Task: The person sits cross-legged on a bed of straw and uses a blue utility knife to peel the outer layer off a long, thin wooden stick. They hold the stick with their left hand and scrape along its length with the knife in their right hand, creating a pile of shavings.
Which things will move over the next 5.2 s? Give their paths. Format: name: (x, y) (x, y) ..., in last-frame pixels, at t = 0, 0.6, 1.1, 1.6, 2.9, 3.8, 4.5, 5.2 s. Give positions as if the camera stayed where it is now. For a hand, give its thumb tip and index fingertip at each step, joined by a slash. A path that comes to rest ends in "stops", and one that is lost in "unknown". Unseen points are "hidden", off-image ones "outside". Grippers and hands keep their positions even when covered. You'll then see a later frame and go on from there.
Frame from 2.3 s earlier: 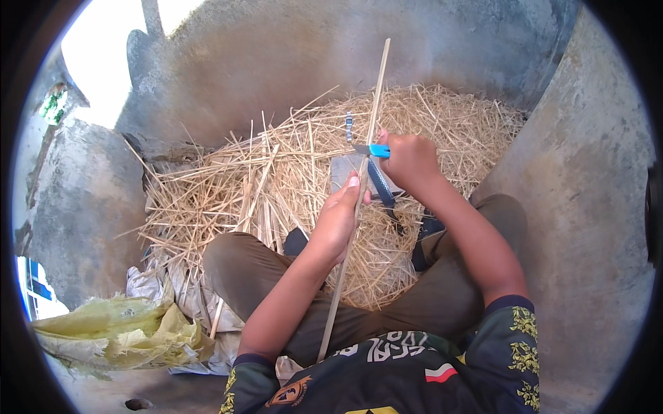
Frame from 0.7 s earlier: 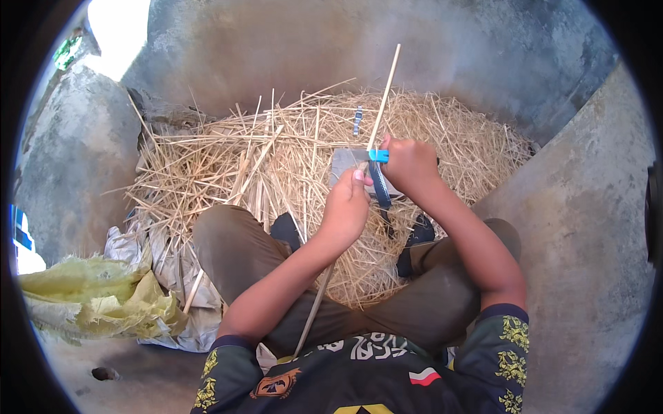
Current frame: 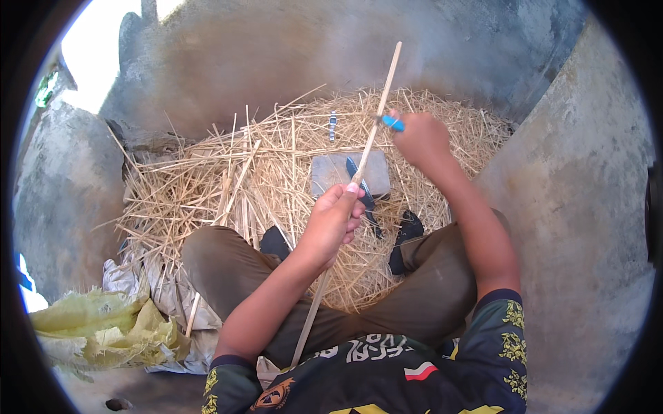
long thin wooden stick: (355, 182) (338, 174) (369, 201) (362, 192) (332, 179) (316, 172) (341, 172) (397, 205)
blue utility knife: (397, 124) (380, 115) (487, 95) (406, 106) (361, 161) (417, 114) (362, 157) (466, 95)
left hand: (352, 184)/(361, 193) (338, 181)/(347, 178) (367, 211)/(377, 208) (362, 207)/(370, 199) (359, 178)/(349, 166) (328, 160)/(319, 160) (343, 174)/(351, 188) (391, 209)/(393, 233)
right hand: (395, 115)/(405, 137) (386, 99)/(392, 121) (475, 91)/(474, 107) (409, 101)/(412, 115) (362, 141)/(374, 146) (409, 106)/(425, 121) (359, 144)/(371, 159) (465, 102)/(464, 112)

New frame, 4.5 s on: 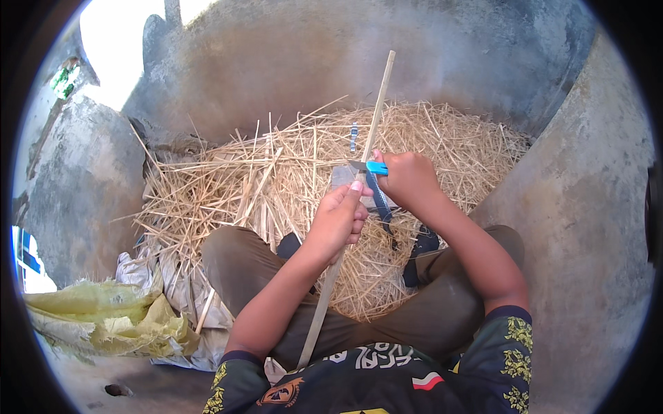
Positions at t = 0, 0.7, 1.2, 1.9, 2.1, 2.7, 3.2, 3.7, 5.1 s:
long thin wooden stick: (358, 183) (411, 217) (360, 187) (396, 216) (392, 214) (369, 196) (361, 190) (394, 212) (379, 207)
blue utility knife: (380, 169) (482, 109) (391, 149) (451, 109) (450, 110) (412, 143) (387, 153) (448, 105) (472, 119)
left hand: (361, 185)/(368, 199) (406, 220)/(406, 244) (370, 191)/(355, 215) (405, 220)/(389, 245) (401, 218)/(384, 244) (382, 198)/(362, 223) (375, 198)/(356, 217) (407, 225)/(387, 239) (392, 216)/(375, 227)
right hand: (377, 156)/(389, 171) (481, 116)/(481, 126) (393, 138)/(403, 156) (452, 101)/(456, 120) (448, 109)/(452, 125) (408, 132)/(419, 150) (386, 130)/(396, 152) (456, 101)/(453, 116) (465, 115)/(462, 128)

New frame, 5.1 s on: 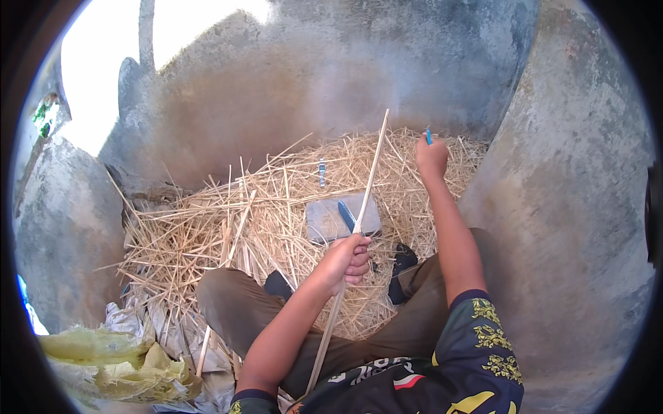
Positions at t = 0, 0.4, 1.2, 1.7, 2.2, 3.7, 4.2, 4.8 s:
long thin wooden stick: (355, 232) (358, 234) (391, 264) (352, 239) (340, 235) (384, 263) (328, 232) (343, 236)
blue utility knife: (429, 139) (399, 148) (434, 150) (419, 135) (371, 188) (446, 145) (346, 210) (367, 168)
left hand: (368, 238)/(355, 250) (371, 238)/(359, 252) (393, 276)/(384, 300) (356, 238)/(356, 258) (347, 233)/(351, 251) (383, 272)/(380, 291) (329, 230)/(333, 249) (343, 238)/(346, 256)
right hand: (422, 137)/(420, 149) (399, 140)/(403, 154) (439, 153)/(441, 159) (414, 133)/(417, 140) (365, 194)/(375, 200) (435, 154)/(436, 161) (341, 211)/(347, 206) (367, 170)/(372, 172)

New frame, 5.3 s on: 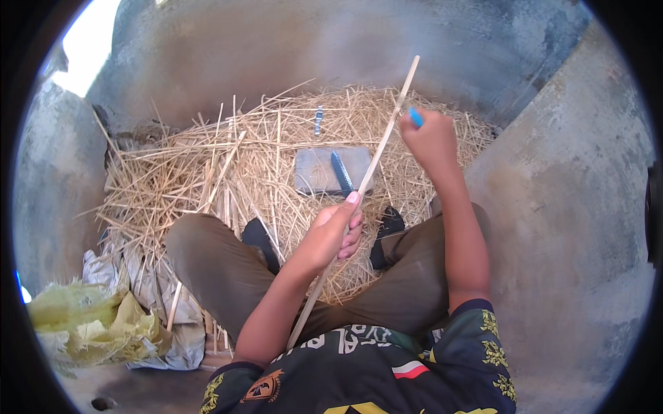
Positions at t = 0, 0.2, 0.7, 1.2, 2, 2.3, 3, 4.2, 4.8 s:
long thin wooden stick: (359, 193) (334, 183) (364, 211) (337, 208) (342, 204) (340, 206) (339, 200) (345, 194) (333, 195)
blue utility knife: (416, 118) (365, 152) (413, 110) (409, 127) (359, 182) (356, 181) (358, 174) (390, 149) (351, 177)
left hand: (355, 196)/(352, 227) (332, 183)/(334, 213) (365, 213)/(360, 237) (354, 196)/(343, 176) (340, 177)/(353, 191) (333, 182)/(345, 199) (325, 177)/(343, 190) (335, 188)/(346, 197) (334, 186)/(335, 178)
right hand: (408, 117)/(412, 128) (362, 154)/(371, 153) (413, 123)/(416, 129) (399, 130)/(406, 135) (358, 180)/(367, 175) (356, 174)/(370, 173) (353, 166)/(370, 167) (383, 131)/(401, 143) (363, 168)/(368, 167)

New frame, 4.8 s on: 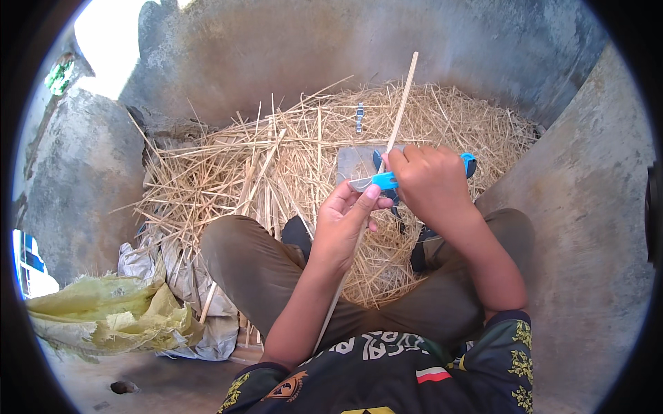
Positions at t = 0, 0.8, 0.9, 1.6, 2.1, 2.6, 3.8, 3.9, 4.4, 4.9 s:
long thin wooden stick: (373, 199) (373, 193) (373, 193) (375, 190) (371, 199) (366, 193) (353, 192) (352, 191) (299, 188) (364, 201)
blue utility knife: (392, 180) (393, 186) (393, 186) (396, 188) (421, 166) (393, 182) (400, 172) (400, 174) (467, 139) (409, 172)
left hand: (374, 189)/(376, 181) (374, 199)/(379, 195) (374, 199)/(379, 195) (377, 207)/(383, 200) (389, 207)/(378, 192) (361, 189)/(356, 199) (337, 185)/(344, 186) (335, 186)/(342, 187) (281, 184)/(292, 182) (348, 186)/(359, 175)
right hand: (404, 170)/(409, 170) (400, 161)/(410, 167) (400, 161)/(410, 167) (398, 146)/(412, 163) (420, 138)/(435, 151) (406, 164)/(410, 167) (415, 159)/(419, 160) (413, 157)/(418, 160) (459, 113)/(470, 133) (408, 143)/(421, 157)

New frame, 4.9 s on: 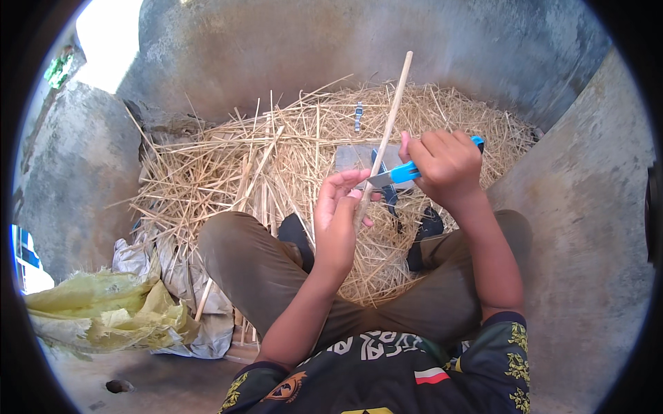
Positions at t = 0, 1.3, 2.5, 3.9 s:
long thin wooden stick: (365, 199) (357, 198) (327, 196) (338, 194)
blue utility knife: (410, 171) (387, 171) (350, 175) (341, 174)
left hand: (349, 184)/(360, 173) (340, 180)/(347, 181) (308, 171)/(311, 172) (338, 176)/(334, 161)
right hand: (409, 142)/(422, 156) (408, 182)/(417, 170) (384, 179)/(376, 171) (367, 180)/(360, 162)

